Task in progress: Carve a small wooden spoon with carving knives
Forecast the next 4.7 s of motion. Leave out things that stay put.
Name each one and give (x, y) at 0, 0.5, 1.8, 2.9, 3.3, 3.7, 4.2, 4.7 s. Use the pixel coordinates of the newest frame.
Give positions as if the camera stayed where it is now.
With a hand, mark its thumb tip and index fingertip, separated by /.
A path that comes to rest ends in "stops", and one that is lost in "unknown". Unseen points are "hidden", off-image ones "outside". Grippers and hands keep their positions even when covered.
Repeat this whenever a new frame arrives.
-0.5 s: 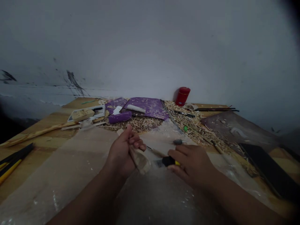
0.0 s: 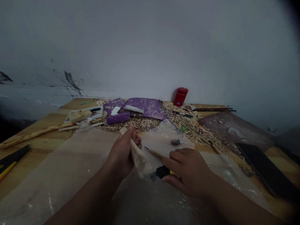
carved wooden spoon: (137, 155) (138, 158) (139, 163) (147, 166) (144, 169) (139, 167) (140, 171) (140, 166)
black and yellow utility knife: (164, 172) (163, 178) (162, 172) (169, 164) (185, 132) (162, 181) (161, 179) (160, 175)
left hand: (137, 125)/(133, 139) (139, 127)/(135, 142) (140, 128)/(138, 145) (142, 130)/(145, 149) (145, 132)/(145, 151) (137, 129)/(140, 149) (141, 131)/(143, 151) (139, 129)/(142, 147)
right hand: (162, 179)/(162, 165) (159, 186)/(163, 173) (159, 181)/(161, 168) (160, 171)/(158, 169) (180, 138)/(178, 132) (159, 190)/(160, 178) (156, 192)/(163, 178) (154, 183)/(162, 173)

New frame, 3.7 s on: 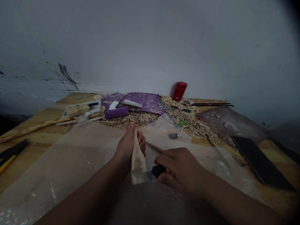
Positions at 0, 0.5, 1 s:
right hand: (157, 179)/(158, 168) (154, 181)/(160, 169) (152, 173)/(160, 164)

